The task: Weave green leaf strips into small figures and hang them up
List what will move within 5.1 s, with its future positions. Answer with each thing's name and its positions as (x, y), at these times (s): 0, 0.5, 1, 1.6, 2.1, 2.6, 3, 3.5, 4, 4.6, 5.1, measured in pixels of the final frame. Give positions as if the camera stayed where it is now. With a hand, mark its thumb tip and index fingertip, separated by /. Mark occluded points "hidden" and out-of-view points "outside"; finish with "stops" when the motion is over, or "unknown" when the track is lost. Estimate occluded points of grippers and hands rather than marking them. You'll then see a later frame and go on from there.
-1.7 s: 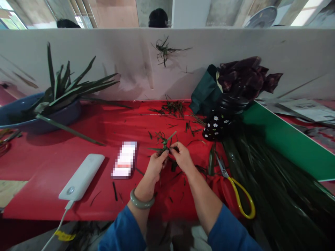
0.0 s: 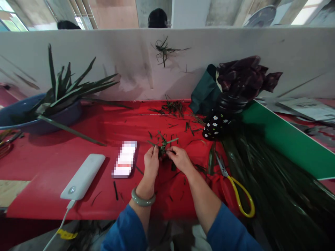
woven green leaf figure: (163, 147) (161, 142) (166, 145) (165, 144) (162, 144) (160, 147) (164, 150) (166, 153) (162, 167) (161, 174) (162, 168)
left hand: (158, 147)/(159, 152) (162, 151)/(164, 150) (167, 151)/(168, 154) (166, 150)/(166, 148) (161, 148)/(162, 146) (161, 149)/(162, 148) (162, 151)/(165, 149) (166, 154)/(168, 153) (160, 168)/(160, 162) (158, 179)/(160, 175) (163, 172)/(163, 169)
right hand: (168, 152)/(166, 152) (179, 144)/(170, 148) (173, 145)/(171, 145) (171, 146)/(169, 147) (164, 155)/(163, 157) (175, 140)/(174, 140) (173, 143)/(172, 142) (177, 147)/(175, 146) (179, 166)/(178, 161) (168, 175)/(170, 173) (169, 168)/(169, 168)

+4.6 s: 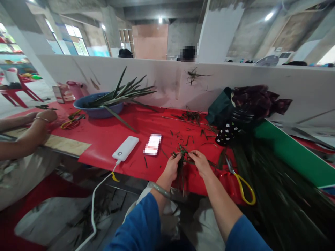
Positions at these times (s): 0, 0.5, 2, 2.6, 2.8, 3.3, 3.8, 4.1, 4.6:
woven green leaf figure: (183, 153) (183, 150) (191, 152) (188, 151) (189, 151) (187, 150) (185, 149) (185, 147) (189, 148)
left hand: (181, 154)/(182, 154) (184, 152)/(184, 152) (190, 153)/(190, 152) (188, 154)/(186, 155) (189, 154)/(187, 156) (185, 149)/(186, 153) (183, 148)/(182, 154) (182, 147)/(182, 150) (188, 150)/(188, 153)
right hand: (189, 154)/(189, 155) (189, 151)/(188, 153) (197, 152)/(195, 152) (196, 153)/(193, 153) (195, 154)/(192, 155) (192, 156)/(189, 156) (191, 157)/(188, 157) (198, 152)/(198, 150) (193, 156)/(191, 151)

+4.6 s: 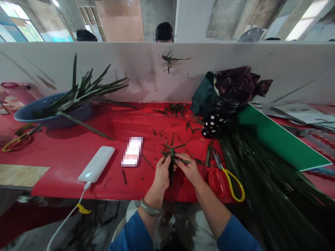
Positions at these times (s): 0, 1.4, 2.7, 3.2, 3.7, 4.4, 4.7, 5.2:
left hand: (171, 156)/(172, 158) (174, 157)/(174, 159) (173, 157)/(172, 158) (173, 158)/(172, 159) (173, 159)/(173, 159) (178, 162)/(177, 159) (172, 156)/(172, 154) (170, 157)/(168, 157)

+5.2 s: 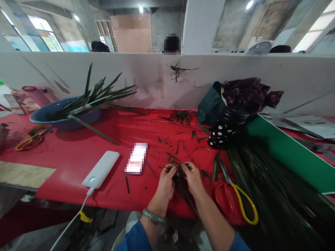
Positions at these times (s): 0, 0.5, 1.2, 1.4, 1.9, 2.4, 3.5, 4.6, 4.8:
right hand: (182, 164)/(182, 166) (189, 161)/(189, 164) (192, 159)/(191, 160) (231, 155)/(223, 150) unknown

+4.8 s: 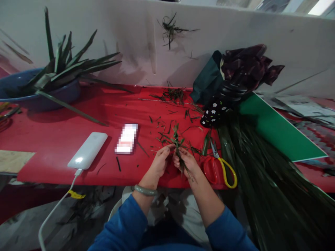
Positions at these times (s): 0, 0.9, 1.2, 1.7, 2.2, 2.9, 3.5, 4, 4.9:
right hand: (177, 152)/(175, 153) (177, 149)/(177, 148) (180, 147)/(179, 148) (179, 148)/(179, 148) (180, 147)/(179, 147) (179, 149)/(175, 151) (182, 147)/(183, 146) (179, 148)/(179, 146) (179, 149)/(178, 151)

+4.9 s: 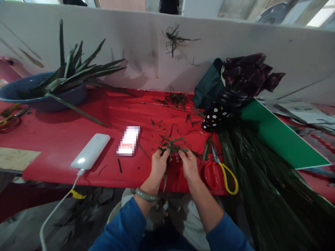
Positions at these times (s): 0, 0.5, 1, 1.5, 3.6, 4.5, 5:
left hand: (170, 150)/(171, 152) (172, 157)/(175, 156) (168, 149)/(170, 150) (170, 150)/(172, 150) (169, 151)/(171, 148) (165, 149)/(165, 147) (165, 148)/(165, 145)
right hand: (180, 152)/(179, 155) (171, 153)/(167, 152) (175, 155)/(173, 156) (178, 151)/(178, 152) (251, 195)/(202, 199) (186, 134)/(186, 135) (185, 137)/(182, 137)

